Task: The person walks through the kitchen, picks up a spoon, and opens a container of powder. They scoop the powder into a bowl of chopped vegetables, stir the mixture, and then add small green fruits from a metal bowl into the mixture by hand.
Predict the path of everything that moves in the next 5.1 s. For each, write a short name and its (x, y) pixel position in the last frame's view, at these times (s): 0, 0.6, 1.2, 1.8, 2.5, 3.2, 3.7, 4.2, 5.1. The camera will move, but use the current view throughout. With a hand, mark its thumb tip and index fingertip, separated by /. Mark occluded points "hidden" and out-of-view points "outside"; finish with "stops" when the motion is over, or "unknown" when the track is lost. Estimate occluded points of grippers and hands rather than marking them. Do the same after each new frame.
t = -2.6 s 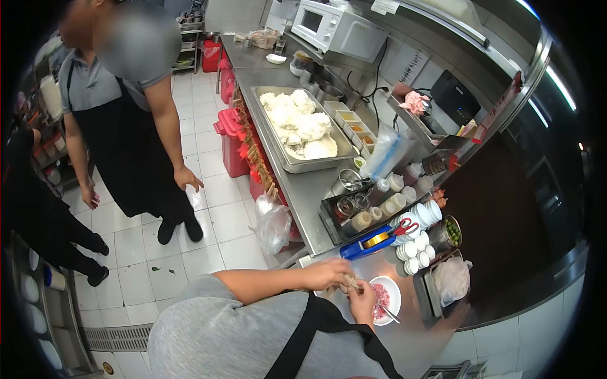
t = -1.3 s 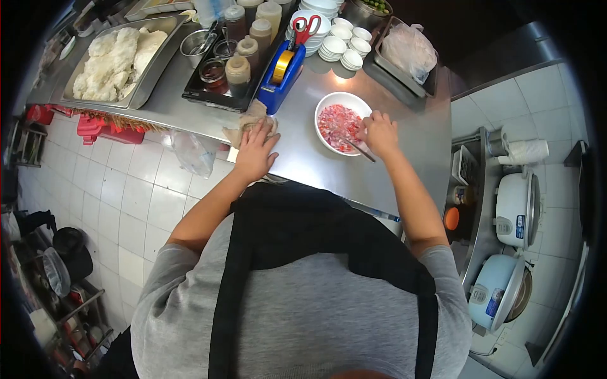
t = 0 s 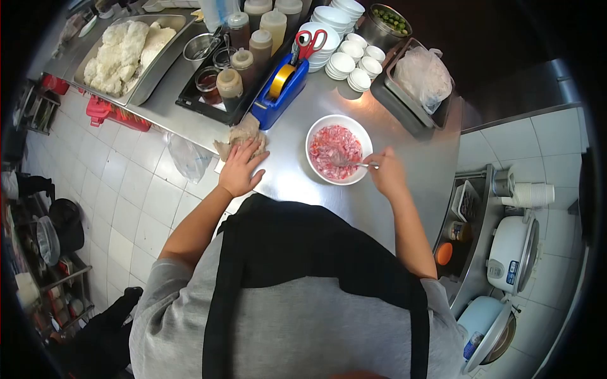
metal spoon: (355, 164) (351, 160) (357, 145) (359, 161) stops
metal bowl of green calamansi nested in a steel pot: (385, 26) (385, 26) (385, 26) (385, 26) (389, 28) (389, 32) (389, 30) (424, 38) (441, 172)
right hand: (369, 166)/(365, 162) (368, 164)/(364, 160) (374, 152)/(370, 150) (407, 38)/(405, 41) (404, 33)/(404, 35) (404, 42)/(405, 42) (413, 40)/(412, 42) (453, 48)/(454, 53) (455, 198)/(459, 195)

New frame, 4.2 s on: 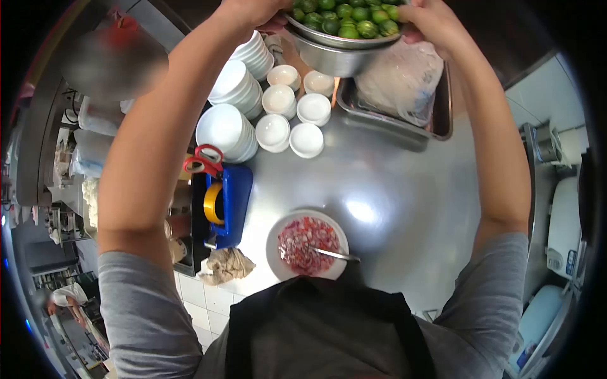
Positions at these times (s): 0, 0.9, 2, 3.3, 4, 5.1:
metal bowl of green calamansi nested in a steel pot: (341, 27) (442, 253) (399, 311) (403, 324) (410, 332) (424, 230)
left hand: (290, 3)/(284, 8) (406, 238)/(390, 236) (438, 307)/(439, 302) (428, 296)/(431, 293) (442, 302)/(445, 299) (317, 332)/(315, 332)
right hand: (396, 12)/(403, 21) (467, 274)/(476, 265) (418, 270)/(410, 268) (434, 323)/(438, 318) (435, 326)/(442, 321) (464, 231)/(468, 228)

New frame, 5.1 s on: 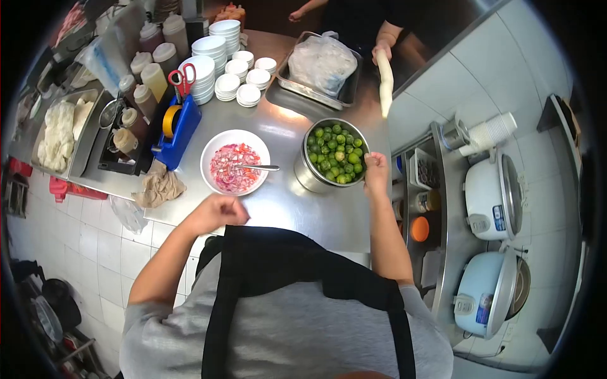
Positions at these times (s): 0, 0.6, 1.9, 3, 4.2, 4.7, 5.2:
metal bowl of green calamansi nested in a steel pot: (333, 154) (311, 138) stops
long white radish: (385, 82) (385, 82) (385, 82) hidden (164, 265) hidden outside
left hand: (242, 222)/(240, 220) (182, 215)/(177, 214) (201, 198)/(193, 185) (201, 199)/(193, 186) (134, 302)/(122, 292) outside outside
right hand: (367, 154)/(370, 154) (354, 181)/(352, 183) (336, 169)/(345, 163) (348, 169)/(354, 162) (207, 270)/(179, 252) (175, 272)/(164, 274) (194, 266)/(185, 266)

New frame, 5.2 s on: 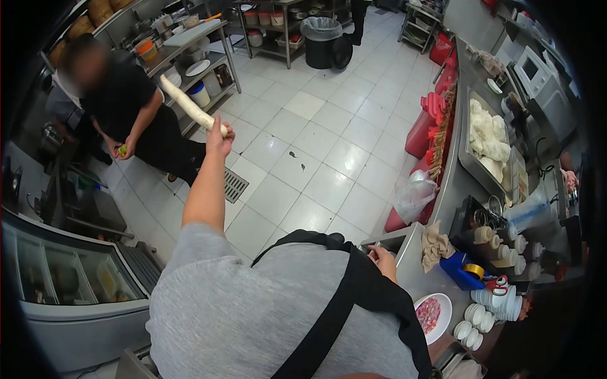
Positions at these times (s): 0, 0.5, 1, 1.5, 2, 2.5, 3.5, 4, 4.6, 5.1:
long white radish: (193, 108) (168, 120) (173, 117) (178, 116) (206, 102) (270, 13) (269, 7) (249, 11) (236, 12) (186, 40)
left hand: (219, 116)/(217, 120) (203, 132)/(191, 133) (205, 129)/(193, 130) (199, 123)/(198, 127) (222, 121)/(223, 120) (284, 62)/(285, 46) (290, 49)/(278, 48) (276, 50)/(262, 49) (268, 52)/(255, 52) (221, 72)/(211, 71)

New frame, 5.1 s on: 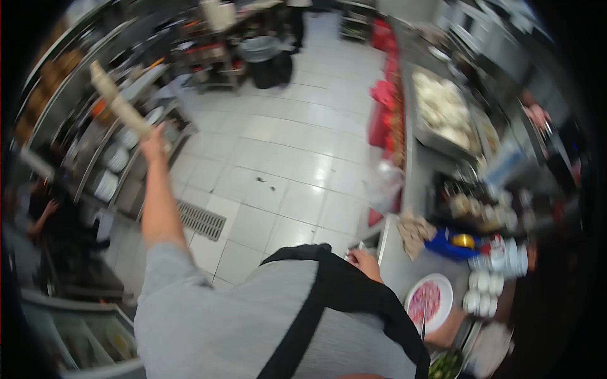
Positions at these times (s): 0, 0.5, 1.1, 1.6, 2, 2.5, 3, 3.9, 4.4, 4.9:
long white radish: (121, 106) (230, 65) (411, 162) (435, 164) (428, 167) stops
left hand: (162, 125)/(154, 127) (235, 117)/(228, 111) (379, 172)/(377, 161) (413, 169)/(421, 158) (427, 203)/(441, 194) (399, 280)/(416, 279) (400, 280)/(415, 278) (399, 279)/(414, 276) (398, 278)/(414, 275) (491, 270)/(495, 269)
right hand: (348, 261)/(350, 255) (359, 271)/(360, 262) (397, 315)/(406, 304) (411, 353)/(420, 345) outside outside outside outside (440, 378)/outside outside

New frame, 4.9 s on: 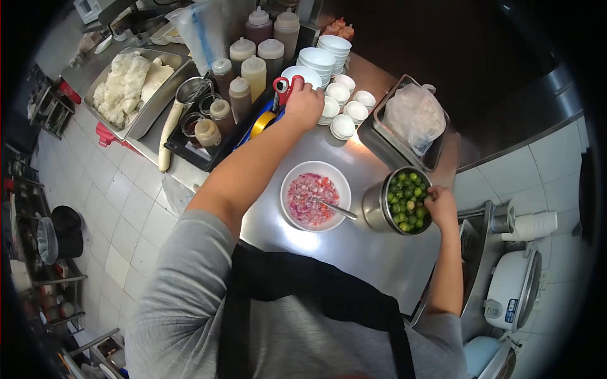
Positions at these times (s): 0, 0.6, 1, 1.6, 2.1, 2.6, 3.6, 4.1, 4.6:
small white bowl: (301, 79) (317, 82) (332, 93) (303, 145) stops
small green calamansi fruit: (429, 195) (321, 186) (314, 186) (313, 185) (315, 185) (320, 190) (312, 189) (321, 181) (321, 182)
left hand: (313, 102)/(315, 95) (304, 94)/(304, 93) (313, 114)/(315, 111) (291, 166)/(293, 163) (262, 187)/(272, 175) (256, 213)/(260, 200) (261, 217)/(256, 203) stops
right hand: (427, 200)/(430, 192) (322, 191)/(317, 181) (313, 191)/(317, 185) (311, 190)/(317, 184) (317, 190)/(310, 179) (322, 196)/(315, 187) (308, 189)/(319, 184) (311, 183)/(322, 184) (312, 188)/(325, 185)

